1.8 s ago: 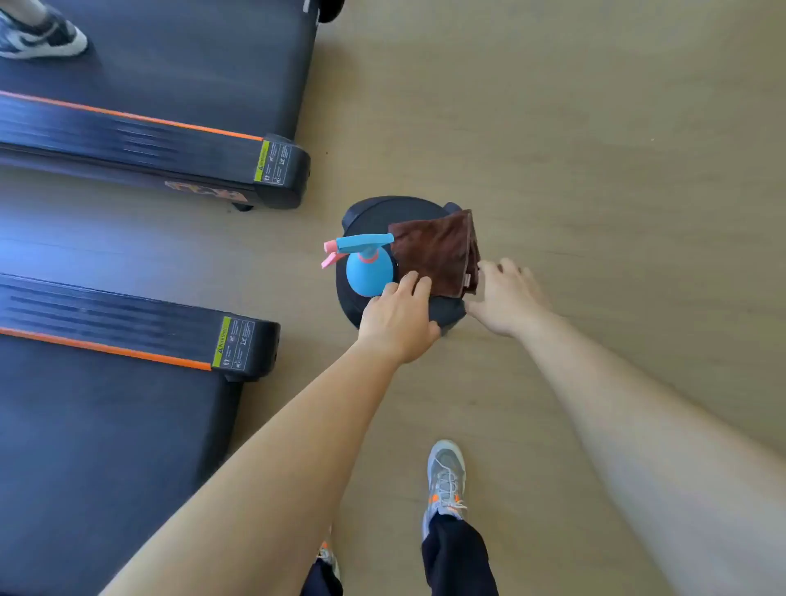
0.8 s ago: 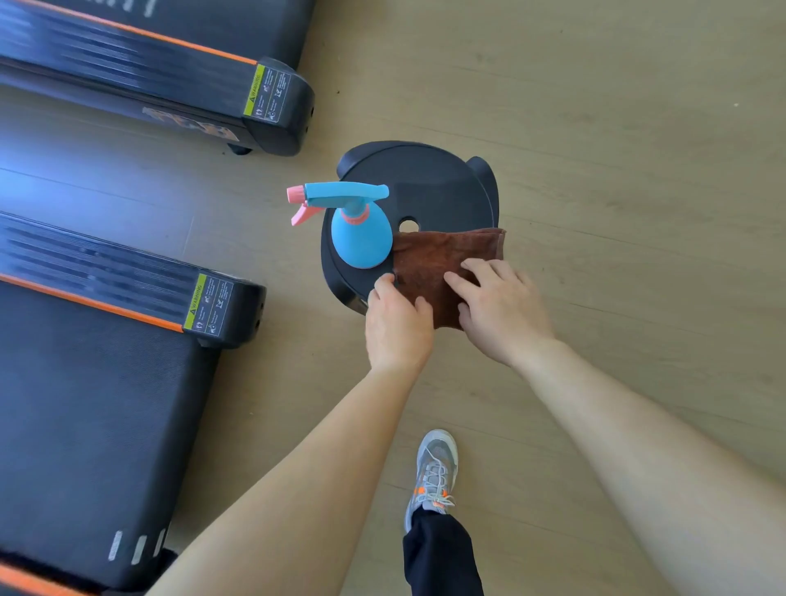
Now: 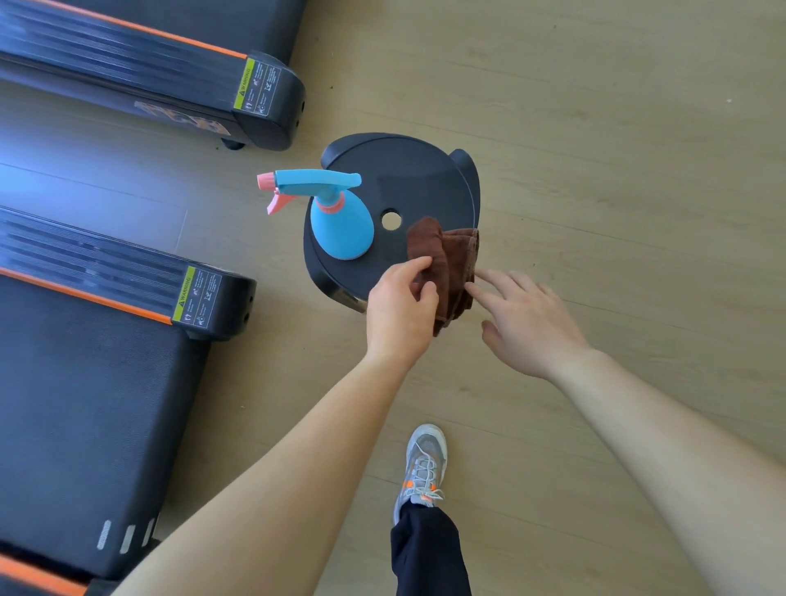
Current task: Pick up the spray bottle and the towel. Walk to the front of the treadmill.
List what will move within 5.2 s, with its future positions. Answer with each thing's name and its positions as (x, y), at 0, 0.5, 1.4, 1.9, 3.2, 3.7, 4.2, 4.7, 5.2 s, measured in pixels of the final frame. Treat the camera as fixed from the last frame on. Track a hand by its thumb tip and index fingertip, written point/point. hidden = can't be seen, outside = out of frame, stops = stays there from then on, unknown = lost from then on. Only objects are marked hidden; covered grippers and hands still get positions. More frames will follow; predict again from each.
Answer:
blue and pink spray bottle: (336, 214) (336, 214) (336, 214) (352, 195) hidden hidden hidden hidden hidden
brown towel: (445, 265) (444, 281) (423, 269) (426, 233) hidden hidden hidden hidden hidden
left hand: (427, 278)/(423, 250) (420, 294)/(404, 273) (307, 252)/(245, 229) (378, 187)/(297, 147) unknown
right hand: (488, 322)/(468, 279) (444, 271)/(439, 228) (396, 271)/(420, 234) (409, 228)/(428, 202) unknown

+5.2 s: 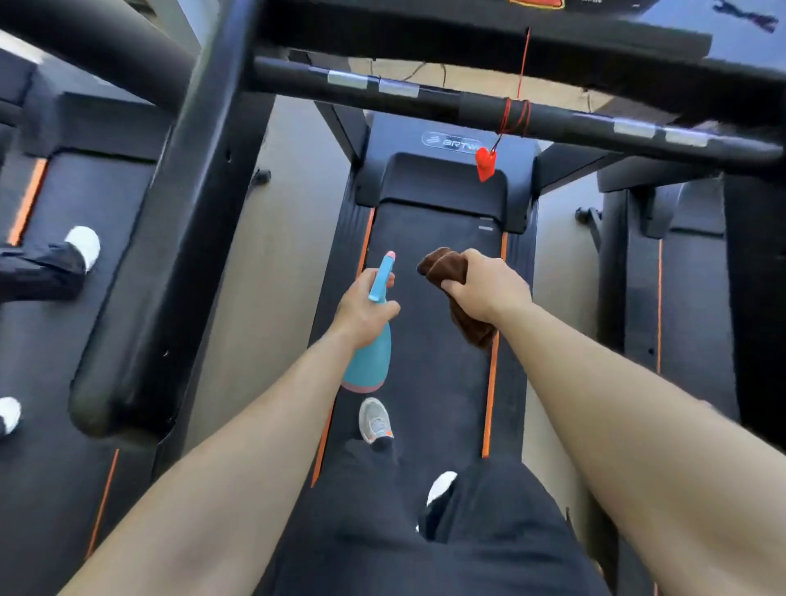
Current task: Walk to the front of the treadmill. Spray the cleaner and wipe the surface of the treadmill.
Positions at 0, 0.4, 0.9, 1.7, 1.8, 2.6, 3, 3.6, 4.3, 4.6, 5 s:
blue and pink spray bottle: (372, 335) (370, 314) (390, 293) (382, 256) (382, 255) (375, 260) stops
brown towel: (456, 289) (411, 285) (423, 278) (418, 235) (418, 234) (397, 208) (390, 222) (384, 214) (380, 241) (383, 230) (396, 223)
left hand: (388, 304)/(390, 285) (380, 292)/(380, 279) (397, 281)/(397, 272) (393, 242)/(389, 237) (392, 243)/(390, 239) (380, 246)/(382, 231) (377, 244)/(378, 228) (375, 244)/(375, 241) (375, 245)/(376, 237) (378, 244)/(379, 231) (383, 247)/(387, 236)
right hand: (445, 277)/(463, 267) (403, 279)/(414, 272) (420, 276)/(427, 273) (419, 241)/(423, 231) (419, 242)/(423, 231) (395, 213)/(400, 204) (391, 226)/(393, 219) (384, 217)/(389, 212) (382, 247)/(380, 240) (385, 236)/(387, 230) (396, 228)/(399, 221)

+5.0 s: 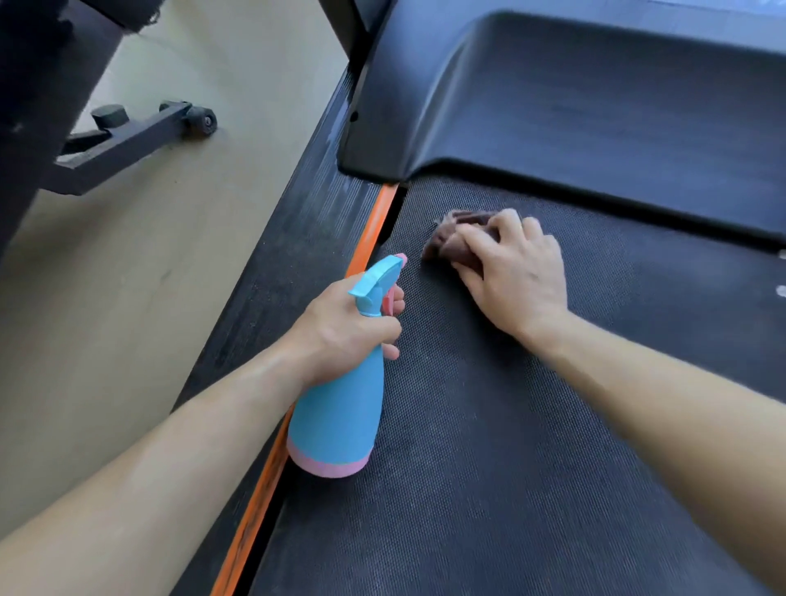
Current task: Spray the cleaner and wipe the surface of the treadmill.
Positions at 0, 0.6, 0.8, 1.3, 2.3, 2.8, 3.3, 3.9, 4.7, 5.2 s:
blue and pink spray bottle: (348, 380) (385, 348) (393, 353) (367, 348) (272, 430) (273, 445) (275, 444) outside (202, 582) (203, 535)
brown towel: (459, 241) (510, 366) (546, 234) (493, 225) (383, 292) (387, 279) (375, 312) (410, 538) (350, 494) (332, 528)
left hand: (392, 331)/(414, 287) (424, 303)/(446, 269) (445, 313)/(453, 293) (405, 303)/(425, 234) (305, 384)/(325, 341) (305, 397)/(321, 324) (303, 390)/(324, 314) (302, 562)/(320, 495) (255, 507)/(285, 429) (245, 474)/(275, 406)
right hand: (458, 259)/(469, 236) (518, 394)/(509, 351) (541, 244)/(552, 226) (486, 235)/(501, 219) (387, 304)/(399, 283) (390, 298)/(402, 277) (383, 329)/(393, 307) (414, 583)/(417, 523) (370, 530)/(357, 487) (360, 547)/(345, 507)

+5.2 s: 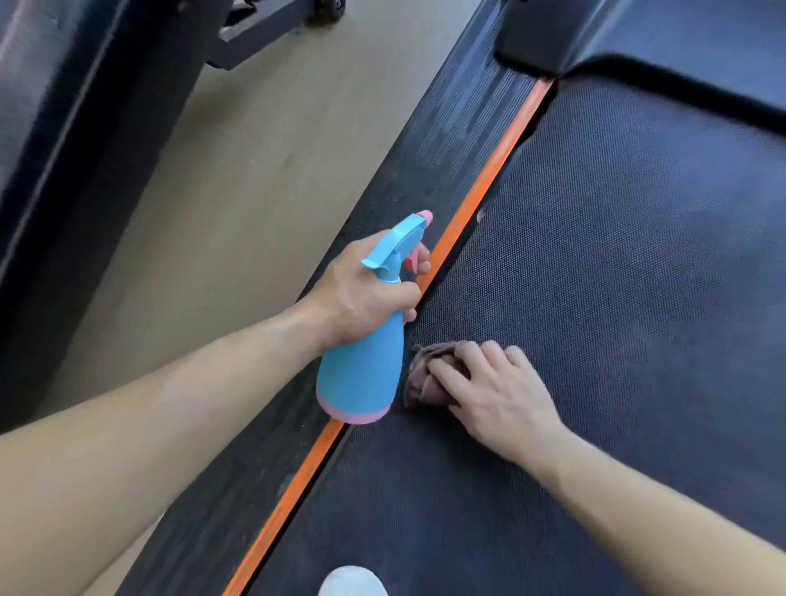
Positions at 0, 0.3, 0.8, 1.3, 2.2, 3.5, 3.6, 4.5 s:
blue and pink spray bottle: (370, 334) (369, 339) (363, 338) (393, 331) (486, 306) (635, 307) (644, 309) (681, 327)
brown towel: (436, 375) (472, 275) (470, 301) (467, 316) (557, 383) outside (693, 396) outside
left hand: (408, 297)/(427, 257) (407, 302)/(425, 262) (401, 300)/(430, 257) (432, 294)/(461, 263) (543, 282)/(564, 234) (725, 307)/(739, 284) (726, 304)/(756, 285) (771, 330)/outside
right hand: (456, 394)/(449, 362) (477, 295)/(490, 279) (480, 326)/(487, 302) (481, 341)/(485, 318) (569, 414)/(573, 374) (776, 317)/outside (684, 425)/(712, 392) outside

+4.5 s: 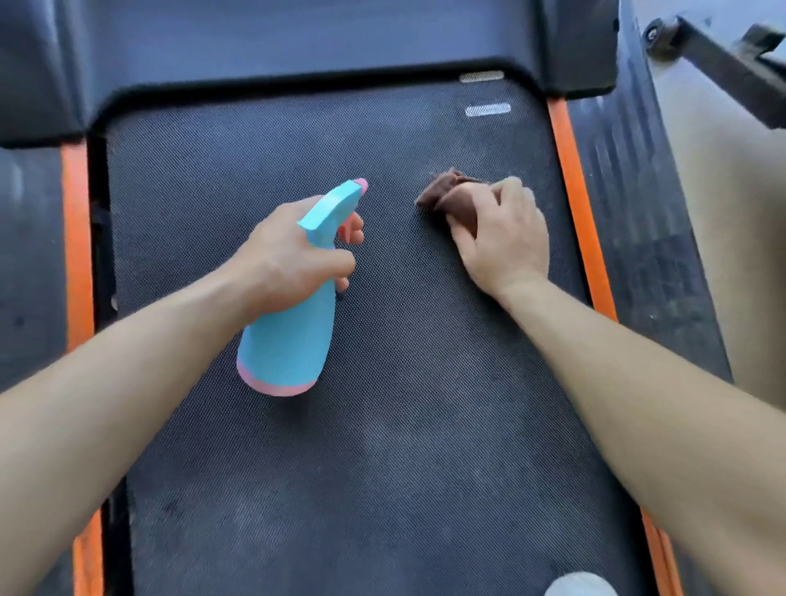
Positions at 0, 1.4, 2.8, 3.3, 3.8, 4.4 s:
blue and pink spray bottle: (298, 305) (212, 323) (366, 258) (345, 265) (360, 312) (370, 345)
brown towel: (457, 202) (320, 219) (455, 163) (443, 165) (452, 326) (454, 321)
left hand: (350, 265)/(360, 235) (248, 276)/(264, 226) (403, 213)/(414, 190) (382, 217)/(394, 178) (413, 267)/(417, 230) (417, 297)/(415, 286)
right hand: (453, 213)/(468, 196) (329, 235)/(338, 211) (460, 176)/(469, 155) (448, 179)/(459, 156) (466, 356)/(461, 312) (467, 349)/(463, 309)

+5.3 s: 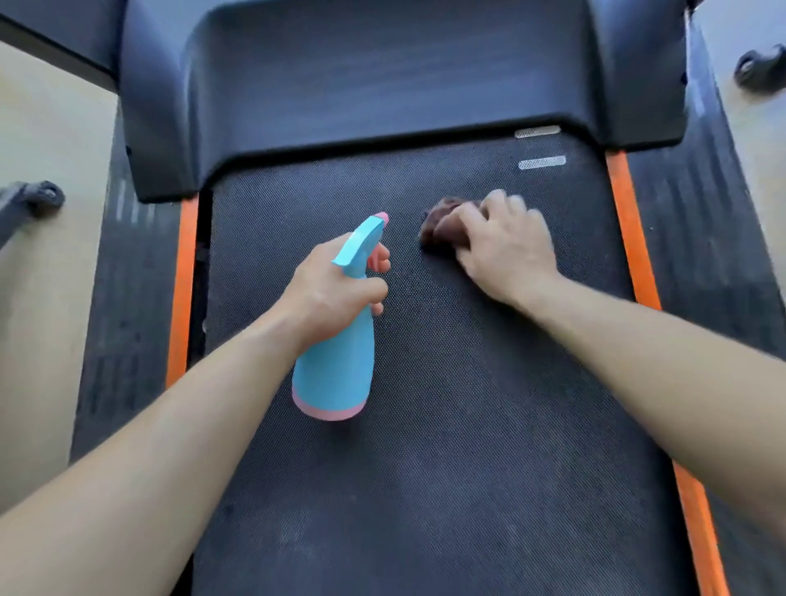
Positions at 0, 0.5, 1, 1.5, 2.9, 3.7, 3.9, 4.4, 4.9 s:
blue and pink spray bottle: (340, 333) (365, 319) (371, 318) (297, 332) (443, 316) (440, 331) (441, 336) (430, 365) (473, 394)
brown towel: (451, 226) (474, 260) (474, 257) (389, 304) (561, 275) (569, 180) (574, 259) (569, 272) (588, 446)
left hand: (380, 293)/(385, 260) (406, 281)/(415, 250) (411, 279)/(417, 255) (337, 295)/(348, 262) (488, 287)/(501, 266) (487, 302)/(503, 270) (493, 312)/(507, 278) (481, 344)/(497, 314) (527, 372)/(549, 348)
right hand: (461, 246)/(469, 220) (483, 282)/(489, 258) (482, 277)/(486, 251) (406, 319)/(402, 296) (557, 288)/(589, 284) (563, 192)/(593, 193) (568, 274)/(597, 275) (562, 286)/(590, 288) (578, 459)/(608, 459)

